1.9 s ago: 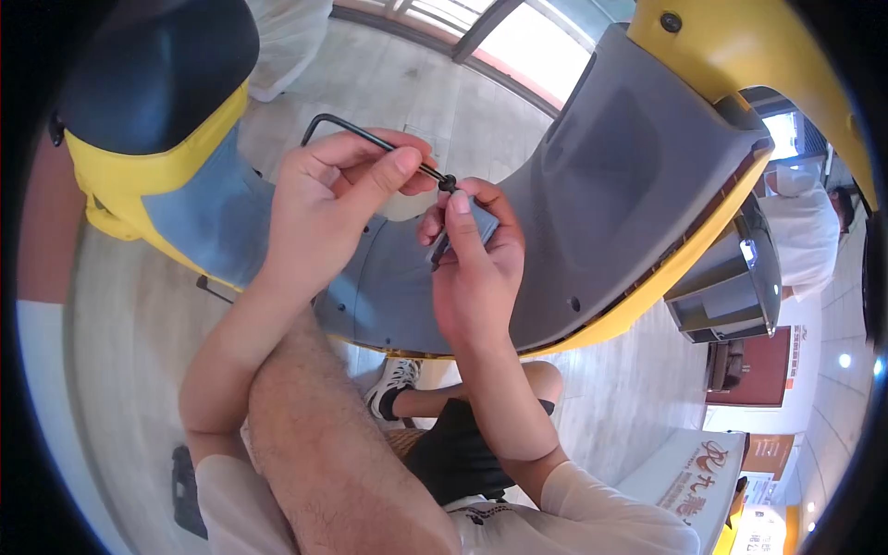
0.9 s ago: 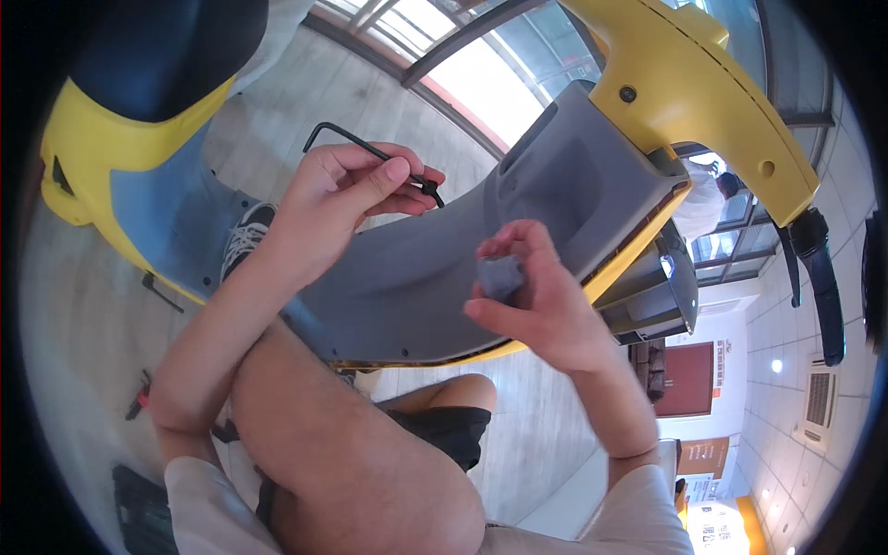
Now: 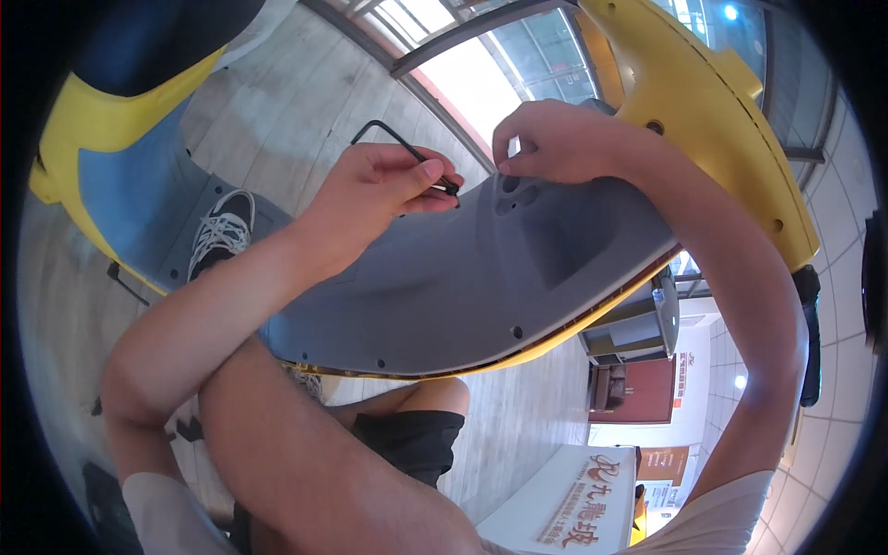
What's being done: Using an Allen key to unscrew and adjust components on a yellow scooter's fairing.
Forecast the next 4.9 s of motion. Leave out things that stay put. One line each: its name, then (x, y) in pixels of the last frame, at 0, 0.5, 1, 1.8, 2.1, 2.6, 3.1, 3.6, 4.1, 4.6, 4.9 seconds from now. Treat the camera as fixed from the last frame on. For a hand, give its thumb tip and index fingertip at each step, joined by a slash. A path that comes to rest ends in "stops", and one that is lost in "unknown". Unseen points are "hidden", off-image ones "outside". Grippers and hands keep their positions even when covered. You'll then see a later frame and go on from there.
black L-shaped Allen key: (405, 144) (447, 137) (447, 157) (467, 156) (459, 160) (455, 162) (457, 160) (451, 166) (453, 164) (465, 164) (459, 161)
gray plastic hook piece: (519, 164) (512, 169) (506, 182) (514, 166) stops
black bolt: (452, 191) (497, 175) (493, 188) (504, 187) stops
left hand: (436, 163)/(452, 170) (485, 149)/(493, 159) (468, 160)/(482, 172) (491, 168)/(495, 177) (484, 171)/(487, 179) (483, 175)/(484, 184) (486, 171)/(490, 183) (482, 179)/(485, 187) (479, 176)/(488, 184) (493, 188)/(489, 188) (493, 193)/(487, 187)
right hand: (508, 173)/(513, 165) (508, 178)/(518, 175) (508, 183)/(516, 185) (512, 186)/(502, 166) (518, 184)/(509, 178) (517, 188)/(506, 184) (521, 191)/(503, 182) (517, 190)/(502, 185) (523, 179)/(510, 176) stops

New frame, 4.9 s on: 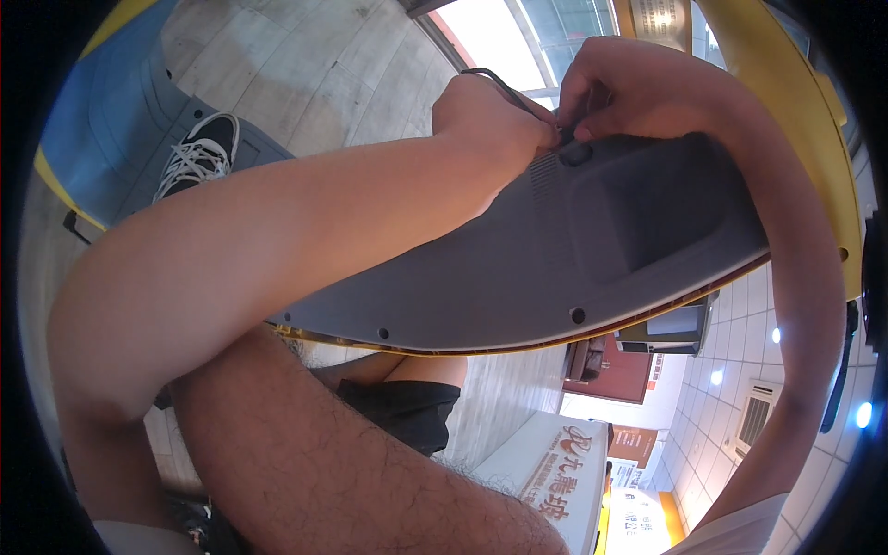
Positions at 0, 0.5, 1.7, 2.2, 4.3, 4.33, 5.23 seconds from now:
black L-shaped Allen key: (511, 93) (522, 80) (521, 88) (511, 81) (517, 68) (514, 67) (532, 66)
right hand: (590, 132)/(576, 117) (587, 130)/(578, 113) (589, 132)/(580, 117) (589, 139)/(582, 121) (597, 150)/(579, 140) (597, 151)/(580, 139) (598, 144)/(585, 112)

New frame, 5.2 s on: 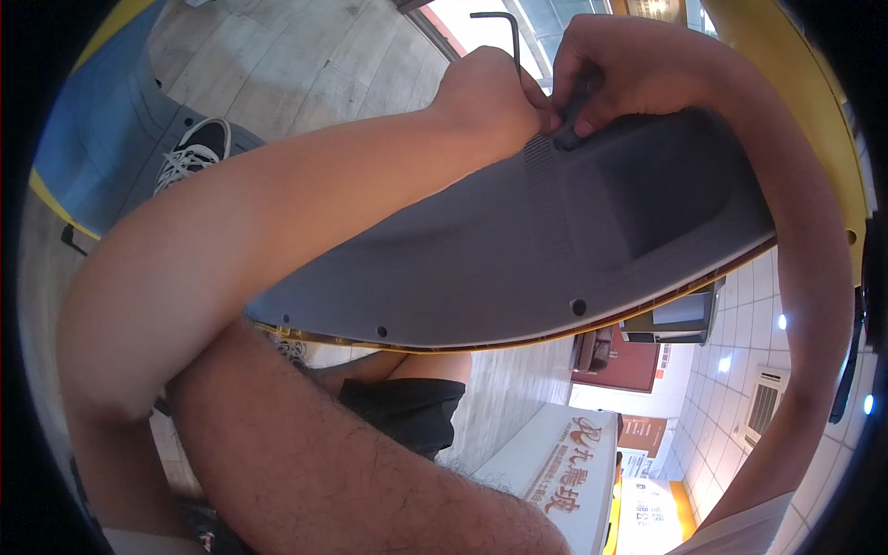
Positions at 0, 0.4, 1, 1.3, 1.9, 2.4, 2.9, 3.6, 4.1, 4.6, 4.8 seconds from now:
black L-shaped Allen key: (516, 50) (531, 49) (502, 69) (468, 52) outside (282, 128) (320, 150) (684, 410) (595, 489) (584, 454) (579, 445)
gray plastic hook piece: (576, 104) (575, 107) (574, 107) (565, 111) (587, 118) (599, 15) (551, 324) (621, 416) (615, 446) (606, 424) (604, 417)
black bolt: hidden hidden hidden hidden (273, 141) hidden hidden (626, 359) (572, 423) (555, 394) (551, 385)
left hand: (549, 127)/(537, 122) (541, 123)/(538, 124) (529, 115)/(540, 121) (496, 89)/(515, 105) outside/(280, 23) (270, 128)/(266, 121) (240, 154)/(240, 150) (666, 404)/(663, 369) (589, 460)/(622, 434) (578, 432)/(609, 405) (572, 424)/(608, 395)
right hand: (589, 126)/(574, 93) (590, 129)/(571, 90) (593, 130)/(578, 96) (585, 131)/(570, 100) (596, 142)/(579, 110) (626, 41)/(612, 5) (556, 383)/(583, 343) (594, 444)/(642, 387) (591, 465)/(643, 423) (588, 436)/(629, 401) (586, 429)/(626, 394)

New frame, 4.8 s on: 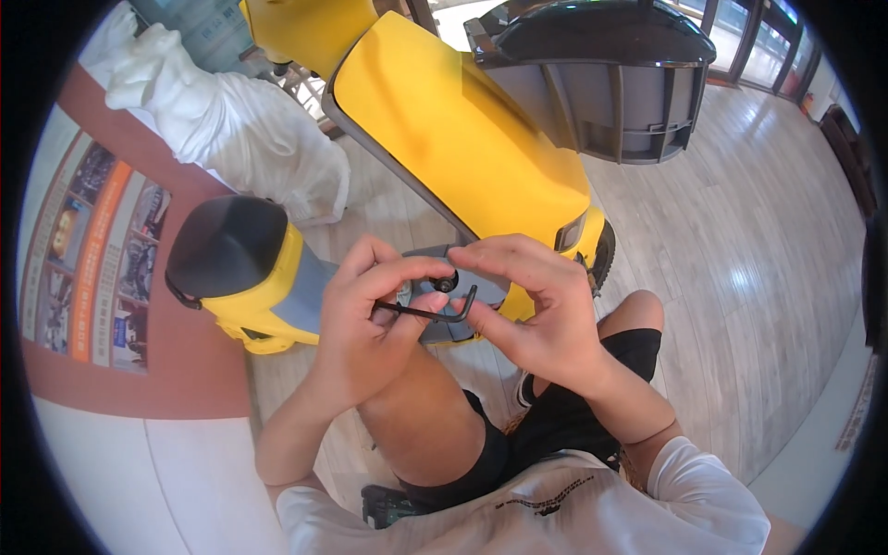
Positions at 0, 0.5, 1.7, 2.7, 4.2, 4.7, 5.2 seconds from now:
black L-shaped Allen key: (423, 314) (418, 282) (429, 241) (421, 233) (421, 230) (382, 277) (386, 266)
gray plastic hook piece: (469, 289) (462, 283) (451, 272) (440, 265) hidden (441, 272) hidden
black bolt: (443, 283) (449, 280) (446, 267) (434, 259) (433, 264) stops
left hand: (435, 303)/(440, 271) (436, 283)/(438, 244) (414, 257)/(438, 248) (407, 252)/(431, 236) (411, 259)/(417, 262) (417, 265)/(417, 258) (422, 277)/(418, 263)
right hand: (471, 305)/(465, 260) (468, 305)/(461, 260) (456, 294)/(446, 247) (448, 286)/(437, 242) unknown

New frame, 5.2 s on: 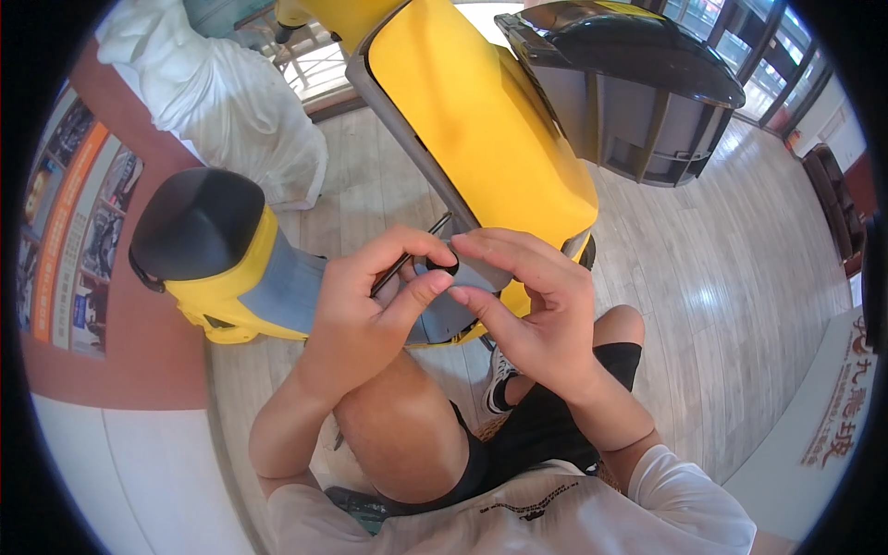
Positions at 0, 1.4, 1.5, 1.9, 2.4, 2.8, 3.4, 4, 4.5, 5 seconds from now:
black L-shaped Allen key: (402, 259) (409, 232) (409, 233) (415, 240) (416, 236) (408, 234) (341, 200) (395, 261) (374, 277) (379, 295)
left hand: (444, 277)/(440, 260) (427, 282)/(419, 267) (424, 278)/(416, 267) (425, 284)/(418, 271) (429, 279)/(423, 264) (426, 276)/(421, 261) (329, 250)/(363, 223) (373, 270)/(375, 248) (401, 275)/(401, 256) (398, 281)/(407, 263)

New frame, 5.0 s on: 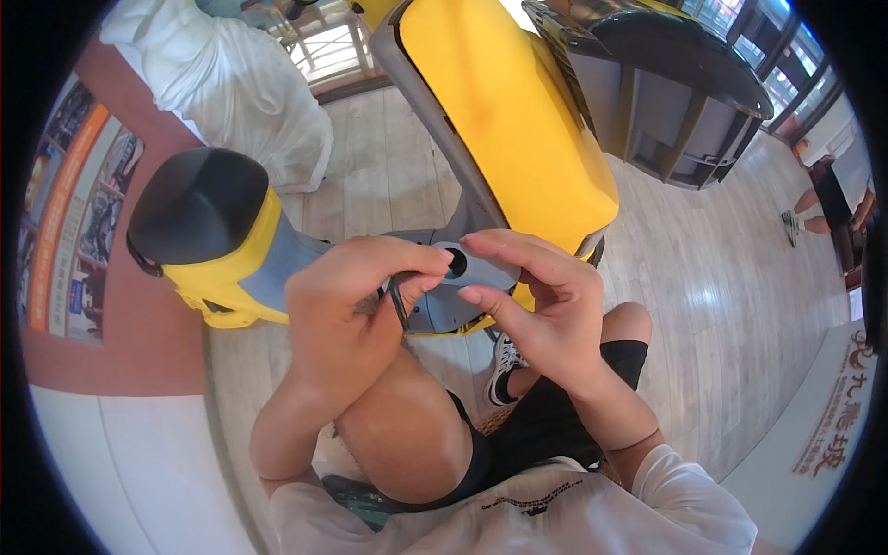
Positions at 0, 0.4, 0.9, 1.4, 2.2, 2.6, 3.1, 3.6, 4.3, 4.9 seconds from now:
black L-shaped Allen key: (397, 287) (397, 264) (400, 294) (340, 304) (307, 220) (279, 151) (353, 137) (392, 130) (394, 130) (409, 144)
gray plastic hook piece: (476, 269) (469, 274) (473, 264) (439, 263) (389, 201) (325, 126) (390, 115) (422, 116) (425, 113) (432, 111)
black bolt: (455, 262) (447, 267) (452, 261) (415, 264) (371, 204) (325, 141) (391, 124) (424, 125) (429, 123) (436, 121)
left hand: (417, 273)/(429, 254) (418, 265)/(418, 250) (424, 280)/(438, 268) (379, 265)/(358, 236) (298, 235)/(293, 227) (265, 147)/(276, 152) (335, 134)/(349, 135) (378, 132)/(389, 131) (381, 132)/(394, 134) (397, 141)/(408, 145)
right hand: (467, 295)/(473, 243) (461, 297)/(464, 249) (468, 290)/(465, 237) (434, 290)/(425, 233) (394, 223)/(378, 173) (318, 131)/(328, 114) (377, 116)/(386, 103) (412, 115)/(422, 109) (420, 112)/(420, 104) (423, 107)/(429, 100)

